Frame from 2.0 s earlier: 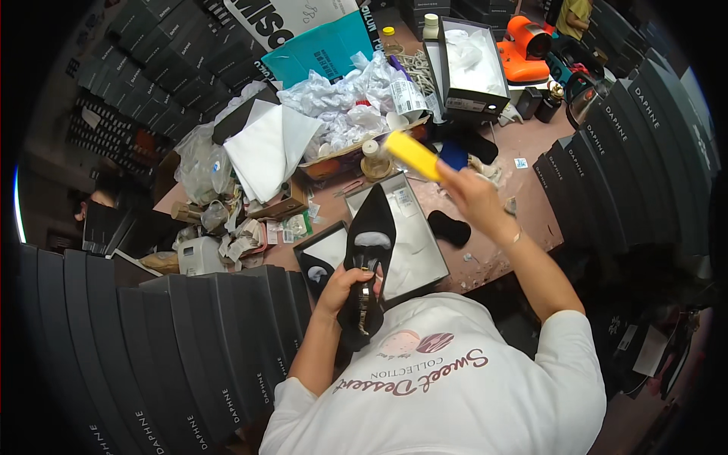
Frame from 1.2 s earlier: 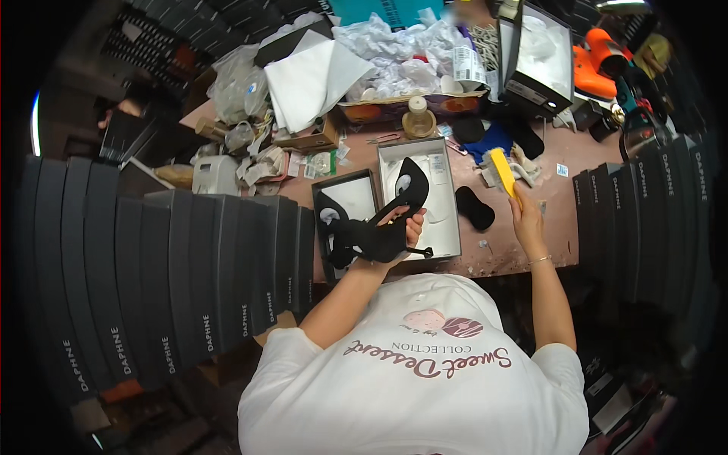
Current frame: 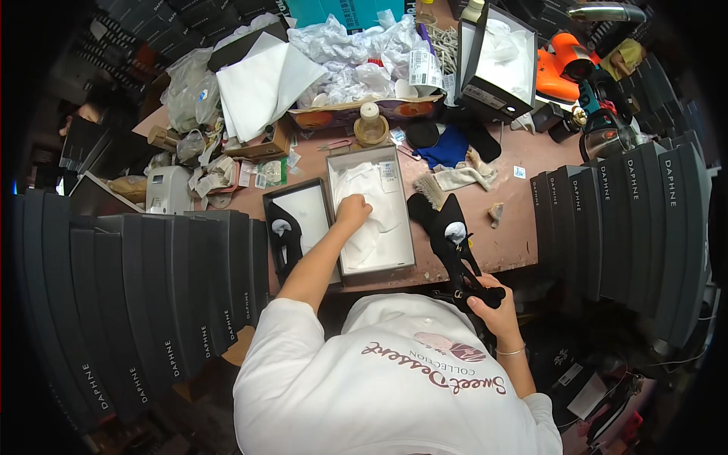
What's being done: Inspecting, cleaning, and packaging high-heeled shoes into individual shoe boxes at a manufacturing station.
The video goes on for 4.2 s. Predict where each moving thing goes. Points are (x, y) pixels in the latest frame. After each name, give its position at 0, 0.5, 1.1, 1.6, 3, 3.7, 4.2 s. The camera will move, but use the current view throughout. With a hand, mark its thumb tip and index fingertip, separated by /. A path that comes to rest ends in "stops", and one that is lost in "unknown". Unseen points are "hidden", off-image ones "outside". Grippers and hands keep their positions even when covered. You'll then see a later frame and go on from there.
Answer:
black ankle-strap high heel: (461, 250) (429, 267) (391, 272) (446, 269) (383, 242) (388, 223) (361, 219)
white dust bag: (371, 214) (345, 227) (283, 296) (413, 321) (361, 276) (380, 220) (357, 208)
left hand: (369, 205)/(363, 205) (373, 208)/(365, 207) (341, 247)/(343, 228) (407, 253)/(414, 238) (362, 324)/(340, 274) (384, 276)/(363, 228) (299, 253)/(293, 241)
right hand: (468, 302)/(469, 282) (474, 293)/(452, 284) (428, 265)/(405, 263) (491, 274)/(469, 270) (371, 279)/(384, 250) (397, 224)/(389, 216) (374, 235)/(376, 207)

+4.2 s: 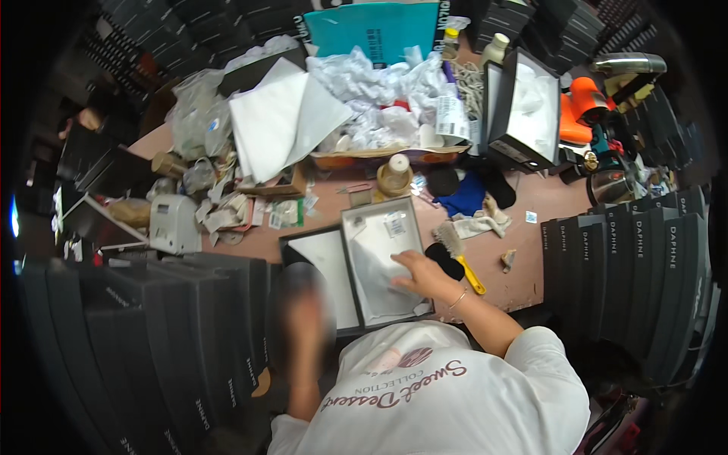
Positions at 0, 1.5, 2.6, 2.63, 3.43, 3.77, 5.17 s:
black ankle-strap high heel: (304, 285) (304, 285) (304, 285) (304, 285) (450, 254) (440, 281) (424, 272)
white dust bag: (383, 264) hidden (373, 309) stops
white dust bag: hidden (370, 319) (330, 376) (327, 382) (337, 301) (343, 285) (398, 265)
left hand: (320, 301)/(314, 289) (313, 307)/(327, 298) (314, 404)/(309, 396) (313, 405)/(306, 397) (317, 272)/(316, 263) (369, 258)/(371, 245) (425, 318)/(418, 317)
right hand: (395, 284)/(396, 255) (357, 321)/(355, 310) (342, 296)/(340, 278) (337, 305)/(331, 281) (527, 244)/(466, 255) (519, 252)/(465, 262) (448, 282)/(435, 275)

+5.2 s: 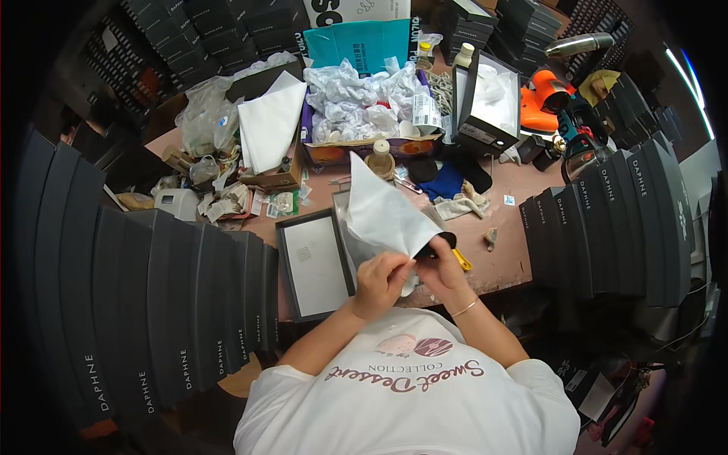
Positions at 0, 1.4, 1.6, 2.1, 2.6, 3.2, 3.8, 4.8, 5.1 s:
black ankle-strap high heel: (409, 230) (308, 252) (363, 234) (383, 244) (383, 244) hidden hidden hidden hidden
white dust bag: (384, 214) (308, 255) (367, 239) (379, 246) (379, 246) hidden hidden hidden hidden
gray shoe box: (362, 239) (362, 239) (362, 239) (374, 246) (380, 261) (383, 266) (405, 237) (708, 241) hidden
gray shoe box lid: (316, 265) (316, 265) (316, 265) (316, 265) (303, 265) (374, 258) (416, 240) (700, 188) hidden
left hand: (413, 261)/(405, 258) (292, 286)/(274, 254) (342, 236)/(317, 215) (346, 289)/(343, 284) (351, 293)/(344, 290) (362, 287)/(347, 272) (353, 260)/(377, 255) (664, 287)/(680, 269) (590, 303)/(618, 284)
right hand: (432, 236)/(420, 234) (405, 270)/(395, 251) (392, 283)/(386, 242) (418, 276)/(417, 257) (418, 287)/(422, 271) (410, 258)/(412, 254) (471, 271)/(464, 225) (704, 247)/(700, 242) unknown

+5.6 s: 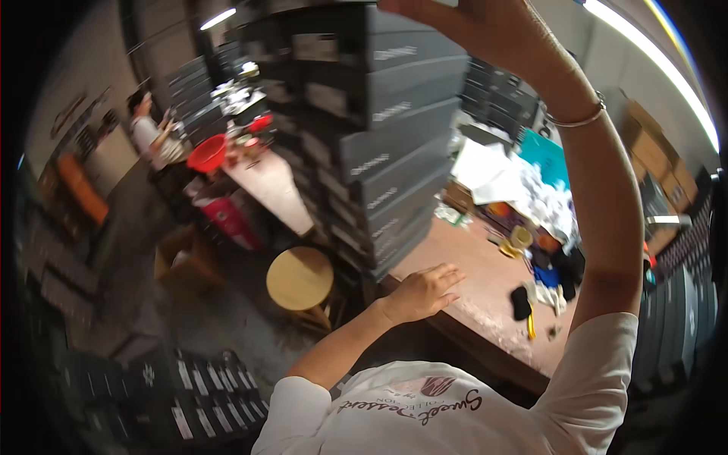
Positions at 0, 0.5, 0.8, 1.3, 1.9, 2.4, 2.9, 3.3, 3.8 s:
gray shoe box: hidden outside (552, 218) (494, 288) (488, 253) (495, 240) stops
gray shoe box lid: hidden hidden (557, 164) (492, 268) (489, 246) (495, 235) stops
blue-backed label sheet: (562, 217) (562, 217) (562, 217) (562, 217) (562, 217) (562, 217) (539, 196) (525, 204) (511, 215)
white barcode label: hidden hidden hidden hidden hidden hidden (545, 195) (526, 201) (516, 209)
left hand: (454, 297)/(463, 273) (458, 299)/(466, 278) (426, 220)/(464, 214) (455, 274)/(468, 271) (448, 232)/(455, 239) (454, 219)/(459, 232) (505, 175)/(513, 209) (519, 194)/(525, 203) (517, 205)/(520, 212)
right hand: (393, 12)/outside outside (572, 265)/(613, 223) (510, 322)/(517, 274) (499, 288)/(505, 247) (553, 236)/(554, 236) (535, 221)/(536, 219) (536, 234)/(539, 233) (528, 217)/(531, 213)

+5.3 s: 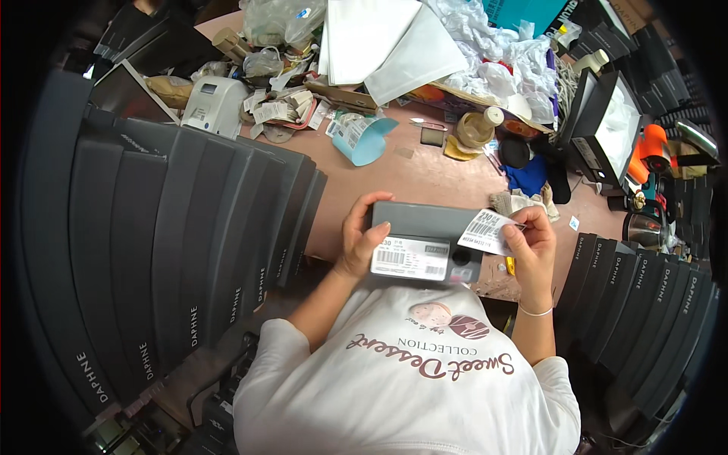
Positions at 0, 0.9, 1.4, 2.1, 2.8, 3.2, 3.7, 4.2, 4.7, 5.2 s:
gray shoe box: (425, 248) (442, 269) (440, 266) (442, 265) (441, 266) (435, 255) (441, 223) stops
gray shoe box lid: (428, 217) (442, 236) (441, 234) (443, 233) (443, 226) (436, 218) (426, 219) (343, 203) stops
white barcode label: (489, 232) (440, 286) (439, 285) (434, 284) (431, 287) (416, 291) hidden hidden hidden hidden
black pointed pump: hidden hidden hidden hidden hidden hidden hidden (440, 190) (470, 206) (382, 223)
left hand: (384, 227)/(388, 196) (409, 319)/(427, 248) (416, 307)/(429, 247) (413, 302)/(427, 248) (400, 254)/(406, 216) (379, 240)/(403, 236) (384, 220)/(378, 210) (439, 267)/(441, 249) (444, 182)/(436, 150) (366, 195)/(398, 213)
right hand: (505, 228)/(513, 222) (445, 282)/(464, 270) (443, 281)/(461, 269) (435, 279)/(456, 265) (453, 304)/(493, 228) (493, 296)/(490, 241) (463, 249)/(462, 240) (454, 202)/(459, 192) (491, 203)/(483, 187) (441, 216)/(441, 195)

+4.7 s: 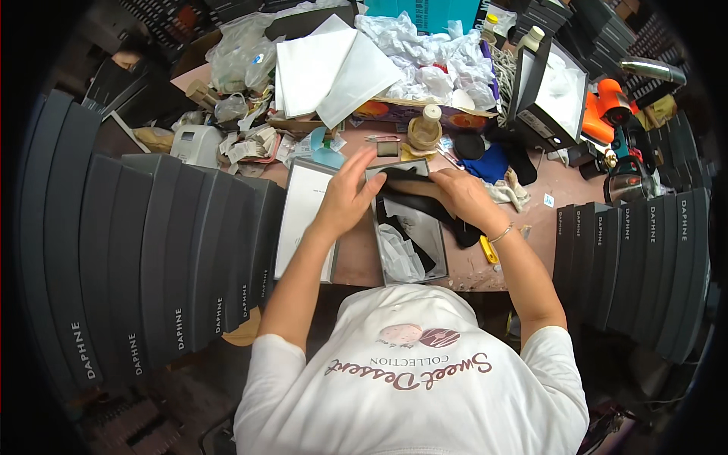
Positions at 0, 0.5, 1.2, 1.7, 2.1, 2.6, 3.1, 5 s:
black pointed pump: (423, 199) (346, 233) (364, 231) (375, 236) (370, 233) (373, 236) (369, 232) (379, 230)
white toe insert: hidden hidden hidden (363, 227) (372, 237) (364, 220) (362, 215) (371, 205)
crumpled tissue wad: hidden hidden hidden (408, 207) (408, 207) (408, 207) (408, 200) (372, 212)
left hand: (382, 176)/(373, 152) (327, 210)/(360, 221) (334, 212)/(374, 216) (350, 219)/(379, 216) (334, 222)/(365, 213) (353, 225)/(376, 226) (361, 226)/(372, 222) (376, 240)/(374, 216)
right hand: (443, 191)/(431, 179) (405, 219)/(401, 199) (407, 186)/(410, 183) (370, 245)/(370, 198) (387, 260)/(378, 248) (367, 232)/(369, 220) (413, 214)/(409, 202) (390, 229)/(384, 219)

